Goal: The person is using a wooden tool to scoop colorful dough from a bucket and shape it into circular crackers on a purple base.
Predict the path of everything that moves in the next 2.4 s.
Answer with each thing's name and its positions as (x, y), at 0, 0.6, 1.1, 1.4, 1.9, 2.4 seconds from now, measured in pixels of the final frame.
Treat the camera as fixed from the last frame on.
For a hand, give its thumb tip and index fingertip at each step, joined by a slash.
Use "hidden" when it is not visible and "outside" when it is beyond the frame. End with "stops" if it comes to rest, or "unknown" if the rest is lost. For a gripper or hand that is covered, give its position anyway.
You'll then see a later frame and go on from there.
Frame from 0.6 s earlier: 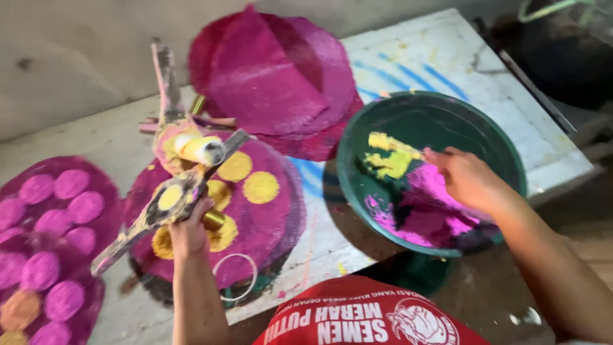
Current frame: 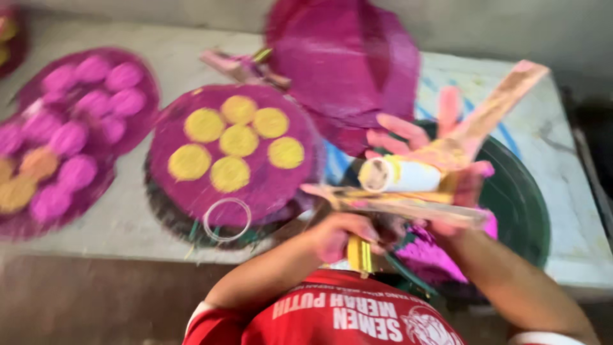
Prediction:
wooden dough press with brass tube: (407, 182) (256, 243) (225, 225) (230, 177) (327, 125) (288, 152)
wooden scooping stick: (428, 189) (418, 205) stops
thin white ring mold: (227, 219) (227, 219) (227, 219) (236, 213) (252, 202) (245, 192)
left hand: (361, 227)/(375, 226) (272, 262)/(266, 240) (250, 254)/(260, 231) (214, 206)/(214, 180) (216, 198)/(209, 198) (215, 169)/(212, 168)
right hand: (480, 169)/(451, 92) (301, 246)/(281, 216) (230, 243)/(220, 177) (273, 225)/(266, 197) (328, 181)/(316, 170) (322, 191)/(306, 200)

